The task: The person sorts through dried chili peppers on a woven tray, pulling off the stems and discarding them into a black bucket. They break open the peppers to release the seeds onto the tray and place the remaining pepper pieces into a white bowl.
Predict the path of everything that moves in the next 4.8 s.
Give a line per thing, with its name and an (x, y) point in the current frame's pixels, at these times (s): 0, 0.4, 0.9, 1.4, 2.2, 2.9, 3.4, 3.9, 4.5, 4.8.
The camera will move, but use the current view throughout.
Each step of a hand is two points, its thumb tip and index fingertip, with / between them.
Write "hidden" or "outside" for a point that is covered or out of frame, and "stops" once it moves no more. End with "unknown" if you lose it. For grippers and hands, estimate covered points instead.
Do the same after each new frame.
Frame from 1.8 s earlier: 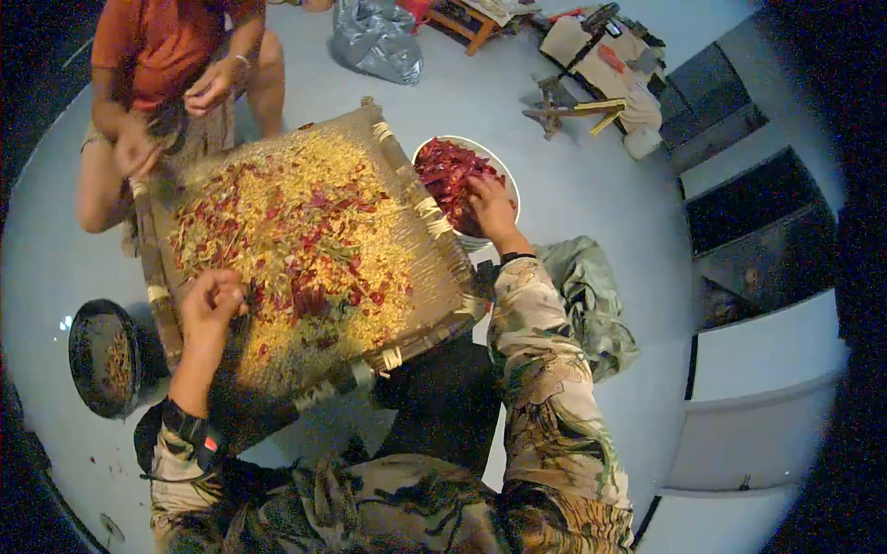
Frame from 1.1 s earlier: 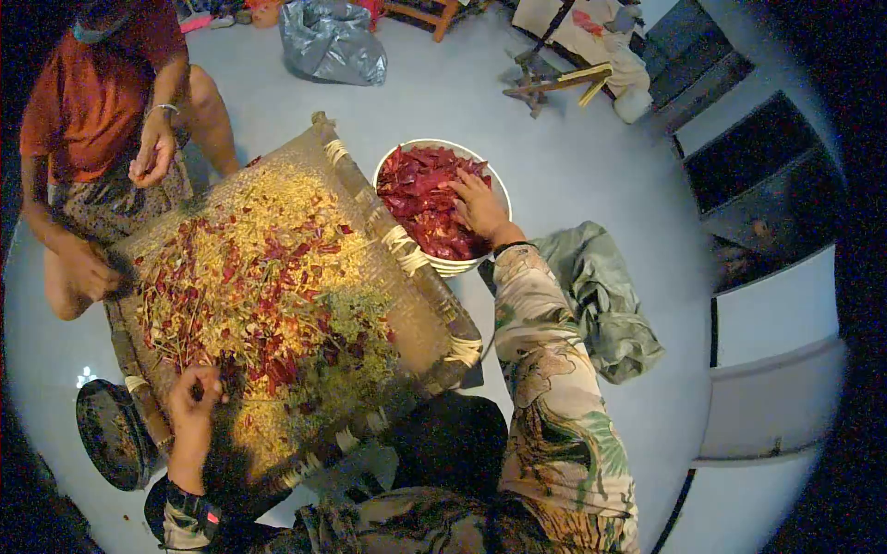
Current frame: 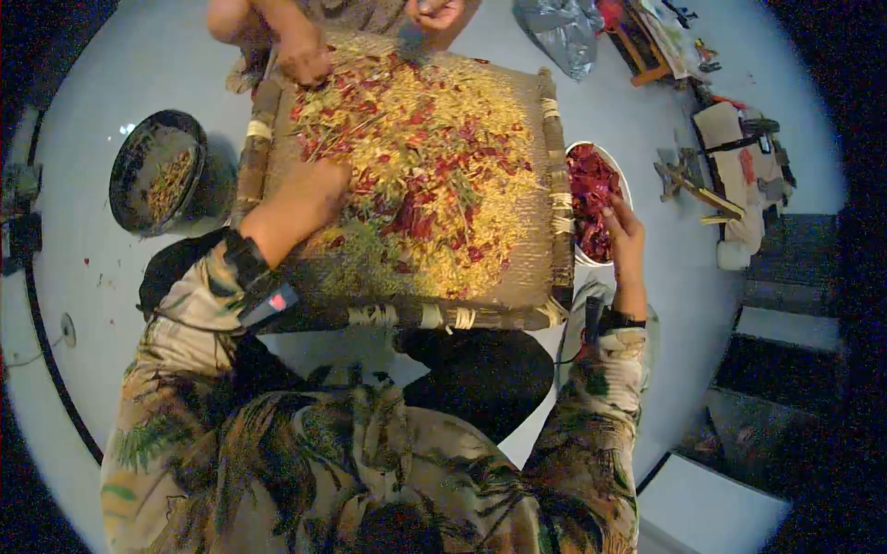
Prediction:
long dried red chili pepper: hidden hidden hidden (327, 189) (338, 205) (363, 204) (375, 206) (373, 208) (368, 231) (396, 227)
pale chili stem: hidden hidden hidden hidden hidden hidden hidden hidden (363, 213) (323, 157)
left hand: (336, 186)/(341, 181) (340, 182)/(351, 169) (346, 201)/(357, 191) (322, 173)/(320, 172) (323, 198)/(333, 182) (342, 209)/(353, 189) (357, 209)/(351, 189) (351, 214)/(345, 205) (359, 208)/(346, 208) (316, 155)/(311, 164)
right hand: (606, 212)/(610, 198) (425, 218)/(420, 190) (424, 194)/(416, 185) (414, 195)/(408, 189) (387, 217)/(394, 191) (381, 219)/(383, 184) (377, 215)/(377, 201) (370, 217)/(372, 204) (377, 224)/(374, 219) (400, 205)/(394, 200)

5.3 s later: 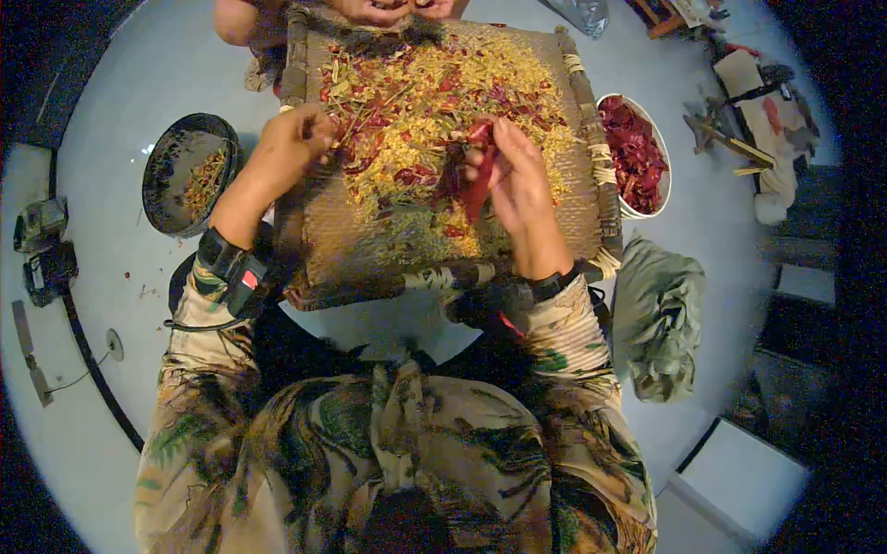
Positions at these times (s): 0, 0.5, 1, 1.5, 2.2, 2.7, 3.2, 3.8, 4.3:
long dried red chili pepper: (480, 172) (482, 201) (472, 198) (471, 203) (478, 207) (475, 208) (465, 210) (460, 203) (475, 199)
short dried red chili pepper: hidden hidden hidden (369, 133) (476, 142) (476, 146) (466, 152) (469, 149) (468, 156)
dried red chili pepper with stem: hidden hidden hidden hidden hidden (423, 173) (429, 140) (444, 151) (443, 154)
left hand: (329, 138)/(323, 139) (175, 135)/(175, 121) (334, 153)/(342, 141) (353, 136)/(355, 128) (387, 178)/(399, 167) (405, 172)/(407, 161) (421, 152)/(426, 143) (431, 155)/(423, 138) (428, 150)/(419, 144)
right hand: (500, 122)/(483, 123) (481, 130)/(466, 132) (462, 137)/(450, 142) (455, 142)/(447, 145) (454, 146)/(465, 145) (452, 149)/(457, 145) (442, 155)/(438, 136) (445, 149)/(450, 149) (442, 161)/(442, 149)

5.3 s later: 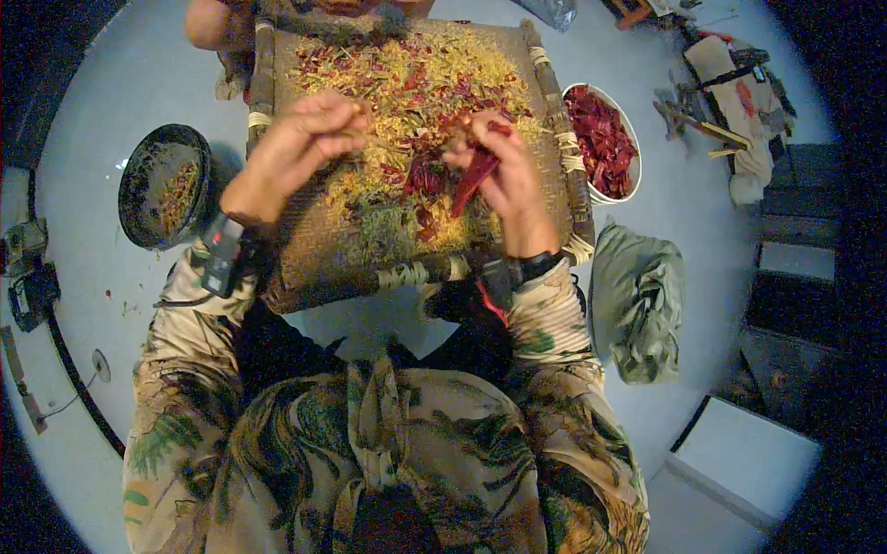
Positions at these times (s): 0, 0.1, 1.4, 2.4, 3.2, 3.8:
long dried red chili pepper: (474, 177) (483, 182) (462, 209) (443, 168) (459, 189) (462, 169)
short dried red chili pepper: (496, 130) (499, 132) (472, 148) hidden hidden hidden
dried red chili pepper with stem: (466, 134) (469, 144) (432, 146) (430, 149) (426, 168) (429, 156)
left hand: (344, 106)/(349, 111) (333, 100)/(341, 95) (430, 167)/(415, 147) (415, 140)/(408, 135) (409, 147)/(406, 155) (396, 135)/(399, 138)
right hand: (475, 128)/(469, 126) (476, 131)/(471, 125) (447, 141)/(444, 152) (437, 173)/(428, 148) (434, 177)/(426, 168) (434, 165)/(429, 158)

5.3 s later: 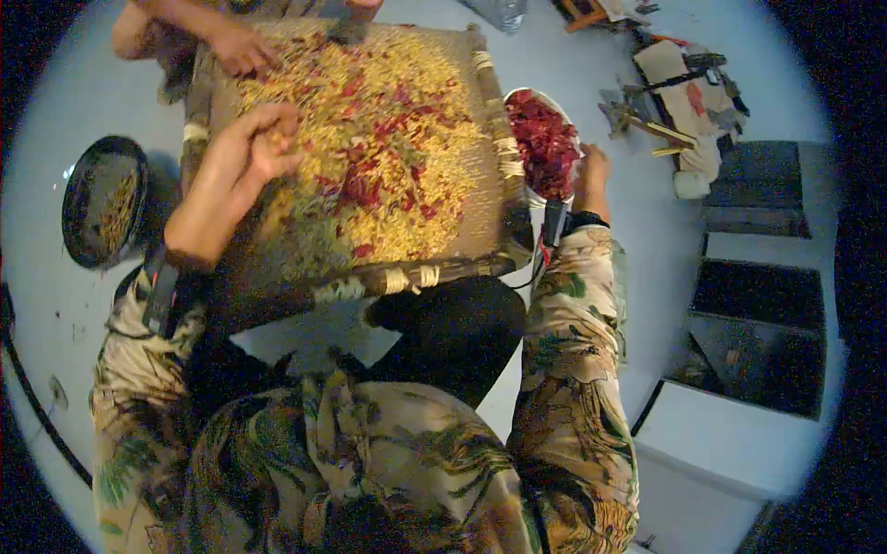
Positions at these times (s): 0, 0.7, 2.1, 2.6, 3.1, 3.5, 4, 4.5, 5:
small red chili piece: (363, 251) (348, 252) (343, 192) (328, 197) (336, 202) (343, 195) (347, 185) (361, 199) (398, 181)
left hand: (277, 114)/(292, 107) (304, 138)/(303, 147) (346, 170)/(343, 181) (336, 196)/(330, 198) (343, 198)/(339, 203) (341, 185)/(340, 196) (342, 174)/(338, 178) (345, 182)/(342, 190) (304, 138)/(302, 146)
right hand: (586, 145)/(581, 146) (365, 250)/(359, 241) (359, 192)/(358, 194) (354, 201)/(357, 198) (360, 203)/(360, 199) (372, 186)/(373, 181) (371, 181)/(370, 193) (382, 196)/(378, 208) (409, 176)/(409, 185)

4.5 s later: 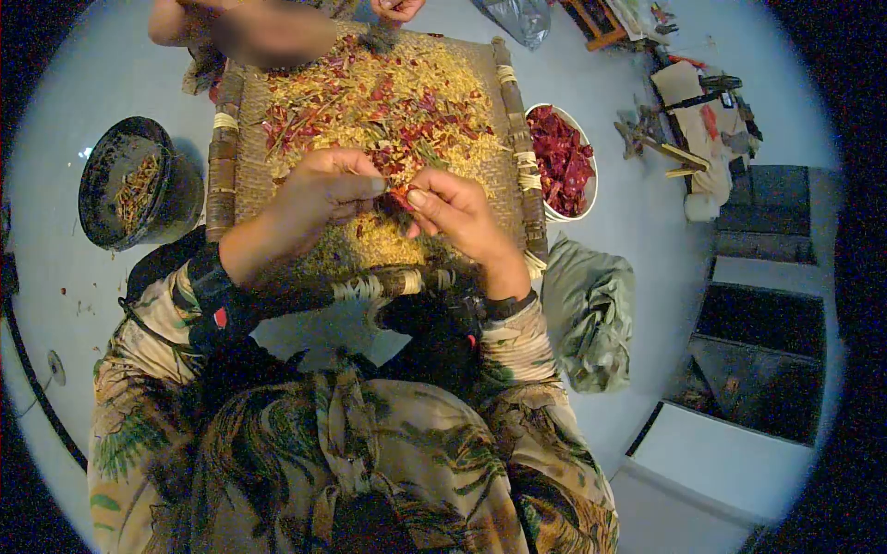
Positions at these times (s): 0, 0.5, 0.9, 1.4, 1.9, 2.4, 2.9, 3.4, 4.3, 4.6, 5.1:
small red chili piece: (399, 197) (430, 183) (407, 183) (394, 186) (389, 187) (413, 182) (389, 185) (441, 166) hidden hidden hidden
dark red chili piece: hidden hidden hidden hidden hidden hidden hidden hidden (385, 179) (408, 159) (389, 159)
left hand: (379, 181)/(376, 188) (344, 135)/(341, 143) (365, 159)/(363, 163) (390, 183)/(384, 186) (382, 186)/(375, 187) (362, 150)/(361, 154) (381, 188)/(370, 192) (324, 119)/(321, 127) (345, 134)/(341, 144) (354, 148)/(350, 153) (389, 178)/(372, 176)
right hand: (413, 197)/(408, 208) (438, 181)/(436, 190) (418, 183)/(409, 184) (403, 194)/(403, 188) (395, 198)/(398, 191) (421, 180)/(416, 179) (403, 190)/(405, 183) (450, 167)/(444, 173) (377, 190)/(400, 175) (405, 156)/(409, 165) (397, 154)/(388, 160)

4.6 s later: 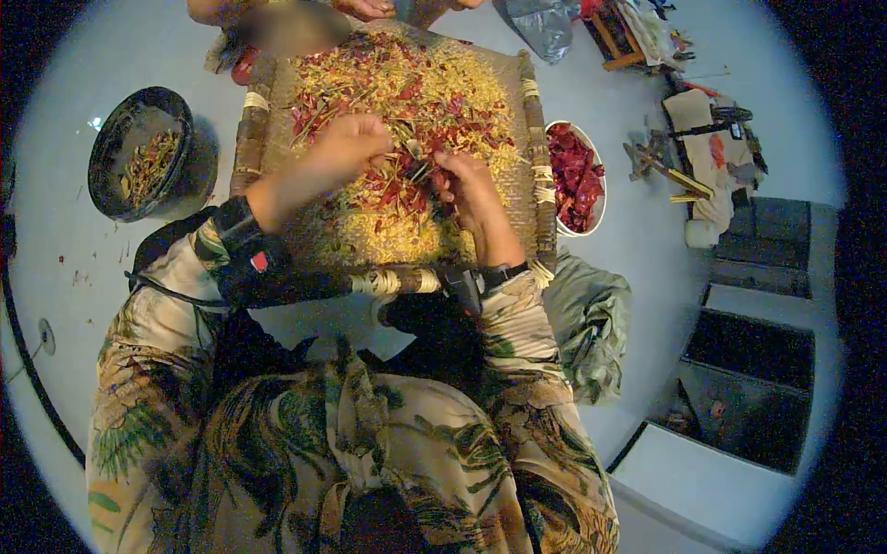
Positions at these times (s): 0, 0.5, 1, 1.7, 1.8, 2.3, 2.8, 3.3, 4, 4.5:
dark red chili piece: (439, 161) (426, 159) (484, 153) (444, 174) (443, 175) (480, 174) (474, 183) (469, 182) (462, 185) (445, 189)
glossy dried red chili pepper: hidden hidden (425, 149) (421, 167) (422, 164) (448, 158) (465, 147) (457, 149) (463, 159) (445, 158)
left hand: (391, 144)/(387, 148) (424, 177)/(407, 173) (409, 164)/(400, 167) (408, 167)/(396, 170) (407, 162)/(396, 165) (388, 125)/(379, 132) (293, 54)/(297, 59) (124, 137)/(121, 143) (424, 183)/(425, 157) (432, 202)/(429, 167)
right hand: (437, 157)/(439, 167) (435, 154)/(424, 160) (463, 152)/(461, 149) (418, 177)/(425, 164) (418, 174)/(430, 166) (449, 164)/(457, 155) (488, 143)/(471, 142) (477, 145)/(461, 144) (491, 145)/(463, 133) (500, 145)/(442, 128)

